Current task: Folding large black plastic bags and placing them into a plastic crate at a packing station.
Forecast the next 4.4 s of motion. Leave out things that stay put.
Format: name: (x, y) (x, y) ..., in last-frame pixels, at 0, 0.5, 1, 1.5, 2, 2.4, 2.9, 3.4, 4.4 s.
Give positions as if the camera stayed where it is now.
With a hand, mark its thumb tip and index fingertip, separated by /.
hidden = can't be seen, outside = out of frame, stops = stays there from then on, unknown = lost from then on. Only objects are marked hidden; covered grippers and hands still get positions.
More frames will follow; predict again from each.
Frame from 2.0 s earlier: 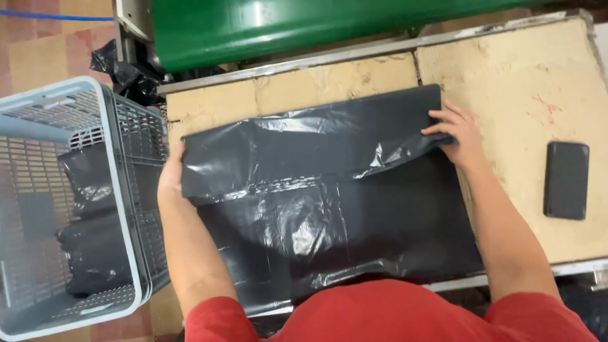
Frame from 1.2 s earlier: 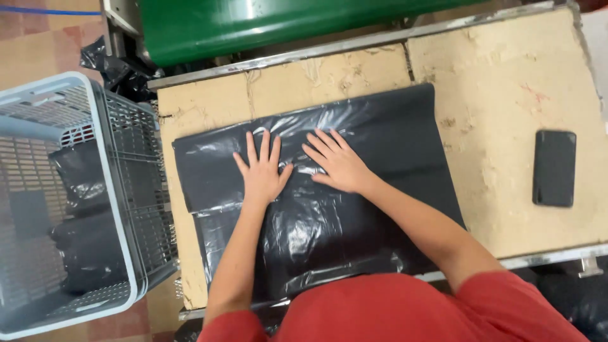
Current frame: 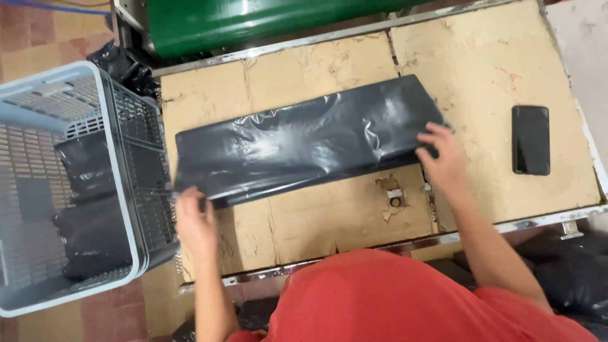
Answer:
black plastic bag stack: (309, 143) (308, 149) (303, 148) (303, 150) (312, 182) (358, 161) (366, 161) (374, 164) (274, 317)
left hand: (206, 201)/(203, 196) (309, 174)/(305, 155) (285, 143)/(270, 121) (249, 197)/(232, 172) (298, 244)/(289, 240) (292, 150)/(303, 163) (311, 164)/(304, 169) (343, 137)/(323, 125) (248, 321)/(235, 297)
right hand: (419, 148)/(419, 138) (301, 173)/(294, 149) (314, 139)/(318, 110) (357, 128)/(369, 105) (291, 243)/(286, 222) (374, 204)/(369, 203) (377, 204)/(375, 195) (391, 199)/(406, 190) (276, 325)/(263, 300)

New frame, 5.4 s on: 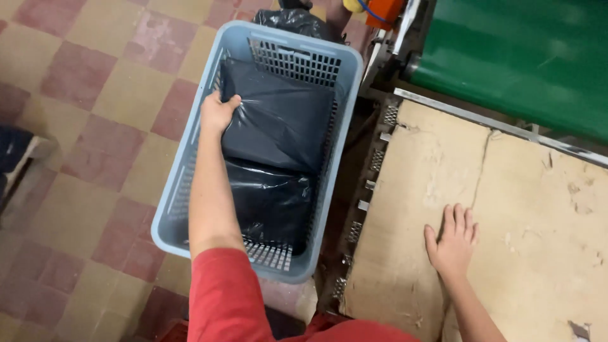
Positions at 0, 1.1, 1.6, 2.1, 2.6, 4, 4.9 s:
black plastic bag stack: (275, 116) (274, 125) (276, 130) stops
left hand: (240, 96)/(232, 96) (269, 151)/(266, 123) (320, 194)/(325, 164) (476, 286)/(479, 271) (514, 286)/(513, 266) (506, 292)/(508, 274) (503, 292)/(505, 274)
right hand: (426, 228)/(448, 208) (292, 217)/(295, 195) (332, 238)/(328, 224) (555, 284)/(568, 270) (591, 301)/(605, 285) (550, 289)/(571, 272) (549, 290)/(571, 274)

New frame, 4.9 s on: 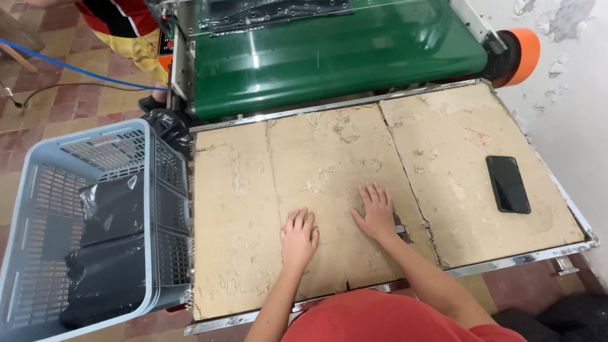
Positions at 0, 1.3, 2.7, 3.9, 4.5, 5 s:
black plastic bag stack: (275, 11) (275, 11) (291, 82) (295, 165) (301, 153) (311, 174)
left hand: (316, 230)/(314, 216) (315, 229)/(313, 216) (249, 117)/(259, 120) (205, 104)/(205, 111) (226, 248)/(216, 256) (219, 264)/(214, 273)
right hand: (351, 209)/(360, 189) (351, 209)/(359, 189) (354, 206)/(360, 188) (464, 120)/(450, 133) (420, 179)/(418, 174) (443, 218)/(451, 221)

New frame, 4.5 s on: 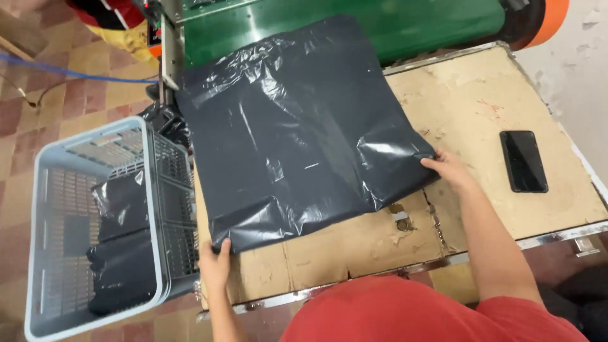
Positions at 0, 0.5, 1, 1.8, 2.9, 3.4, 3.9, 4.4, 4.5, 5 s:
black plastic bag stack: (299, 138) (306, 162) (311, 158) (310, 140) (317, 164) (315, 161) (321, 173) (316, 147) (312, 157) (310, 173)
left hand: (227, 241)/(218, 247) (222, 255)/(218, 263) (286, 216)/(273, 201) (304, 134)/(291, 119) (212, 167)/(209, 161) (283, 137)/(271, 118) (225, 145)/(221, 140) (214, 192)/(210, 190) (228, 218)/(222, 217) (308, 202)/(300, 187)
right hand: (422, 161)/(420, 155) (447, 200)/(457, 203) (352, 209)/(349, 196) (368, 73)/(389, 63) (403, 125)/(397, 117) (313, 142)/(307, 119) (374, 103)/(377, 99) (416, 145)/(419, 136) (412, 173)/(416, 166) (319, 196)/(317, 179)

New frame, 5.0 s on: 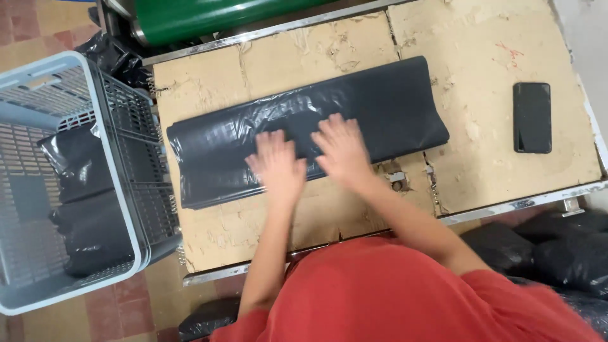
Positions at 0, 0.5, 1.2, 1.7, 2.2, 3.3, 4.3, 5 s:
black plastic bag stack: (308, 131) (308, 131) (309, 130) (339, 175) (370, 145) (381, 159) outside (48, 156)
left hand: (301, 160)/(292, 143) (283, 137)/(264, 117) (255, 196)/(255, 181) (310, 168)/(312, 176) (304, 160)/(300, 165) (367, 132)/(363, 121) outside outside
right hand: (314, 154)/(312, 134) (336, 114)/(345, 85) (302, 185)/(293, 159) (324, 226)/(325, 225) (379, 201)/(376, 187) (415, 150)/(447, 126) (58, 208)/(2, 205) (206, 171)/(200, 162)

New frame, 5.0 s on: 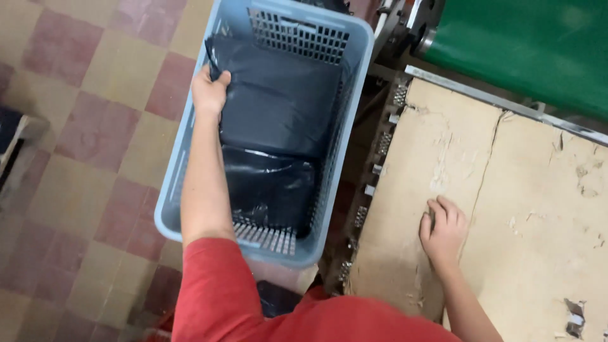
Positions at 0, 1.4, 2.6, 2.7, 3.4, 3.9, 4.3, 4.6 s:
black plastic bag stack: (277, 100) (275, 101) (290, 117) stops
left hand: (228, 73)/(227, 70) (297, 120)/(289, 99) (505, 273)/(507, 256) (500, 271)/(502, 255) (490, 271)/(490, 253) (489, 277)/(492, 259) stops
right hand: (429, 213)/(430, 203) (423, 206)/(426, 195) (601, 279)/outside (599, 285)/outside (590, 279)/(603, 267) (581, 275)/(602, 265) stops

